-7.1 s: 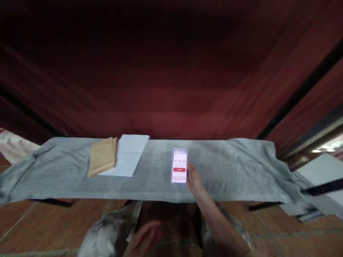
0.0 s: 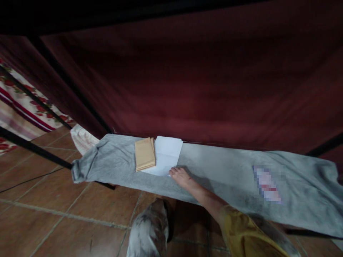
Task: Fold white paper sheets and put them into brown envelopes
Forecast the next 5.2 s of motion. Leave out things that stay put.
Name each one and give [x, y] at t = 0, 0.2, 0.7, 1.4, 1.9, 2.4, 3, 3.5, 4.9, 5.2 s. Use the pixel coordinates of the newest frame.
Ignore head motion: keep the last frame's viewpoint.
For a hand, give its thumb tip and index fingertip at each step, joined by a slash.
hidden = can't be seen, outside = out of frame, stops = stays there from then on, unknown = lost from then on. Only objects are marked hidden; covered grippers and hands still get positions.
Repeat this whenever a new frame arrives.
white paper sheet: [166, 156] [166, 156] [195, 163] [203, 173] [203, 172] [200, 169] stops
right hand: [174, 175]/[171, 176] [176, 175]/[173, 176] [213, 184]/[208, 182] [223, 196]/[214, 191] [226, 191]/[213, 179] [217, 190]/[209, 177] [218, 188]/[213, 177] [207, 169]/[205, 163] [226, 178]/[217, 169] [224, 180]/[215, 172]

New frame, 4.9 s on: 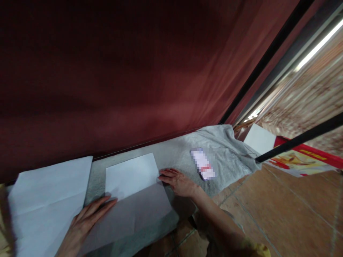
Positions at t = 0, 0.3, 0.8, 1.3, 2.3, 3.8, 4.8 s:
white paper sheet: [136, 191] [135, 191] [140, 183] [136, 184] [137, 185] [145, 191] [140, 194]
left hand: [101, 219]/[114, 203] [105, 215]/[114, 202] [114, 207]/[106, 197] [107, 208]/[98, 196] [110, 208]/[109, 205] [120, 213]/[126, 200] [159, 202]/[147, 185]
right hand: [170, 185]/[158, 180] [167, 190]/[156, 185] [160, 187]/[163, 189] [160, 186]/[164, 188] [164, 183]/[166, 185] [157, 180]/[155, 168] unknown

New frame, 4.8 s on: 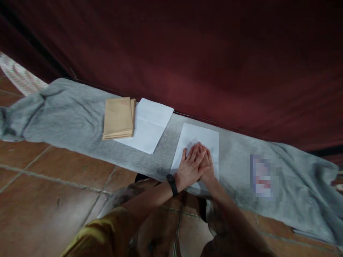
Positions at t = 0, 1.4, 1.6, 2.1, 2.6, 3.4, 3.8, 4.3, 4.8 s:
left hand: [208, 168]/[206, 149] [203, 161]/[200, 147] [196, 160]/[198, 149] [189, 160]/[184, 145] [194, 164]/[200, 151] [195, 142]/[198, 133] [193, 140]/[193, 131] [186, 136]/[183, 127] [198, 145]/[197, 134]

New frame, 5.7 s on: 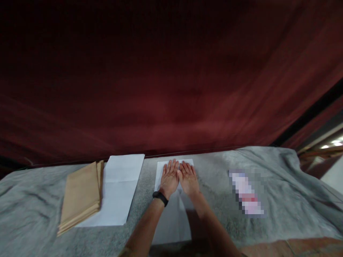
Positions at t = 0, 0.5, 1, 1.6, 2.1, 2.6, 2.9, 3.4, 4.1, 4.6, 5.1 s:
left hand: [177, 172]/[178, 163] [164, 176]/[160, 167] [169, 190]/[168, 178] [168, 195]/[164, 180] [173, 211]/[169, 194] [162, 215]/[158, 197] [174, 221]/[177, 201] [166, 212]/[162, 197] [171, 185]/[170, 173] [169, 186]/[167, 174] [170, 188]/[167, 176]
right hand: [179, 171]/[179, 165] [185, 170]/[189, 161] [171, 179]/[172, 169] [188, 180]/[193, 169] [181, 210]/[185, 191] [195, 206]/[199, 188] [175, 219]/[175, 199] [189, 208]/[191, 192] [177, 179]/[178, 169] [177, 173]/[180, 164] [176, 168]/[182, 159]

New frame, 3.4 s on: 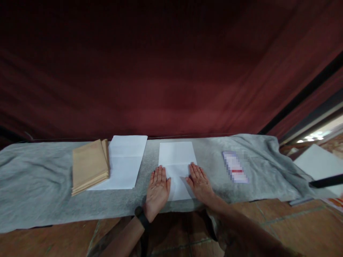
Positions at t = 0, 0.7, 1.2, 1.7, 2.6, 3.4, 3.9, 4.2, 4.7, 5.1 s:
left hand: [169, 179]/[165, 169] [173, 161]/[171, 152] [170, 161]/[168, 152] [172, 163]/[169, 153] [174, 170]/[170, 159] [180, 181]/[178, 168] [174, 189]/[169, 174] [169, 205]/[173, 184] [161, 203]/[175, 187] [161, 188]/[169, 174]
right hand: [188, 178]/[190, 166] [178, 156]/[178, 149] [178, 151]/[180, 144] [177, 147]/[181, 141] [181, 163]/[184, 153] [183, 177]/[183, 165] [196, 177]/[195, 165] [204, 178]/[196, 167] [205, 183]/[195, 169] [201, 175]/[191, 168]

